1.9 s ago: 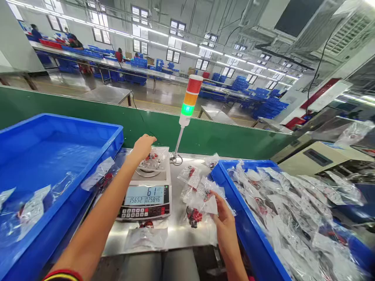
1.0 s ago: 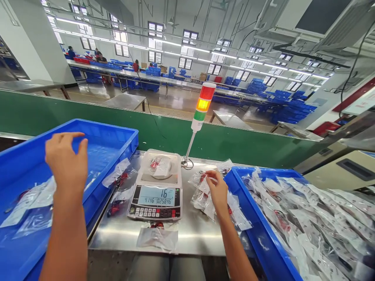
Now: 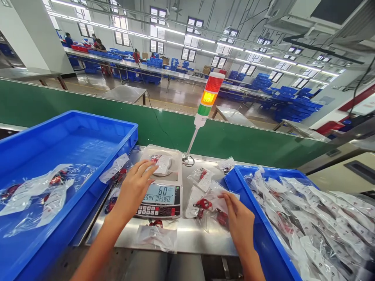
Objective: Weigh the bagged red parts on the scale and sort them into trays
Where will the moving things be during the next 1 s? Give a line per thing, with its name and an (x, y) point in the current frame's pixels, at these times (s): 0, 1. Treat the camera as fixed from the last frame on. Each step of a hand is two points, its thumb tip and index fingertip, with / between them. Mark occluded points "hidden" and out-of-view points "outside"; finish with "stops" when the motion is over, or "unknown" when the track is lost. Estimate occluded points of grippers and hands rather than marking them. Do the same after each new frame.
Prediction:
clear bag of red parts: (159, 164) (83, 170)
clear bag of red parts: (220, 211) (158, 165)
left hand: (153, 177)/(159, 167) (121, 189)/(123, 180)
right hand: (226, 197)/(219, 195) (198, 216)/(192, 205)

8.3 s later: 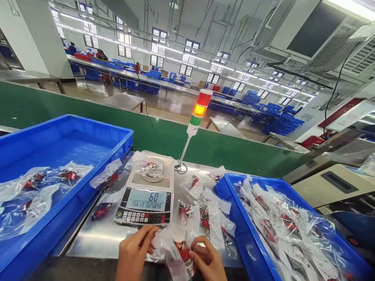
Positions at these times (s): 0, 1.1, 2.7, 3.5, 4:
clear bag of red parts: (173, 250) (207, 190) (208, 226) (153, 165) (151, 165)
clear bag of red parts: (149, 167) (120, 151) (156, 167) (46, 162) (42, 185)
left hand: (156, 228)/(158, 232) (118, 150)/(113, 155) (155, 185)/(158, 180) (46, 133)/(65, 134) (124, 195)/(128, 190)
right hand: (190, 250)/(192, 251) (216, 198)/(216, 195) (209, 236)/(204, 225) (164, 172)/(159, 164) (184, 216)/(183, 210)

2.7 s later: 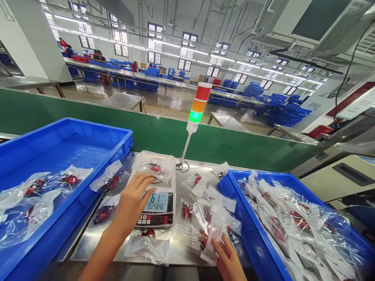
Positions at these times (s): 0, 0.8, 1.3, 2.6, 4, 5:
clear bag of red parts: (212, 226) (152, 166) (150, 166) (155, 167) (157, 166) hidden
clear bag of red parts: (155, 169) (38, 171) (36, 193) (36, 193) (36, 193) hidden
clear bag of red parts: (187, 213) (187, 213) (187, 213) (208, 210) (200, 201) (153, 165)
left hand: (154, 187)/(157, 182) (30, 140)/(53, 140) (123, 199)/(127, 193) (161, 163)/(159, 172) (152, 160)/(155, 163) (118, 193)/(121, 193)
right hand: (214, 238)/(208, 225) (164, 173)/(158, 164) (187, 217)/(186, 210) (208, 222)/(210, 212) (202, 211)/(202, 200) (198, 200)/(193, 192)

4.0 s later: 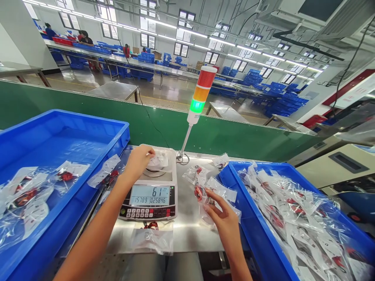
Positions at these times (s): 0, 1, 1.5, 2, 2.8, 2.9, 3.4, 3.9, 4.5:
clear bag of red parts: (203, 194) (154, 159) (154, 159) (154, 159) (176, 148) (203, 167) (212, 222) hidden hidden
clear bag of red parts: (197, 173) (197, 173) (195, 175) (199, 192) (257, 227) (275, 234) (246, 223) hidden hidden
left hand: (152, 154)/(155, 157) (118, 190)/(121, 189) (122, 190)/(125, 189) (159, 187)/(160, 181) (179, 150)/(180, 152) (199, 172)/(201, 172) (202, 220)/(194, 211) (126, 179)/(128, 174) (133, 154)/(136, 153)
right hand: (205, 203)/(205, 192) (199, 191)/(194, 184) (199, 182)/(194, 174) (207, 190)/(206, 198) (255, 225)/(246, 227) (268, 230)/(258, 235) (228, 221)/(218, 208) (186, 172)/(183, 172) (170, 162)/(170, 155)

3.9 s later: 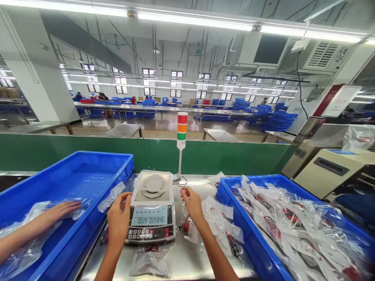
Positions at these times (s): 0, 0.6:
left hand: (131, 196)/(132, 195) (136, 178)/(139, 178)
right hand: (181, 190)/(179, 191) (168, 183)/(167, 178)

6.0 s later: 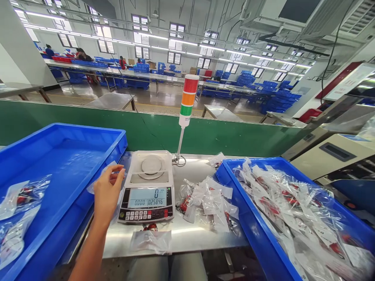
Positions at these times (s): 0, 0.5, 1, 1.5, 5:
clear bag of red parts: hidden (207, 213) (151, 151) (149, 160) (149, 160)
left hand: (125, 169)/(123, 168) (190, 232)/(186, 200) (144, 152)/(144, 155) (132, 160)/(129, 154) (162, 249)/(170, 244)

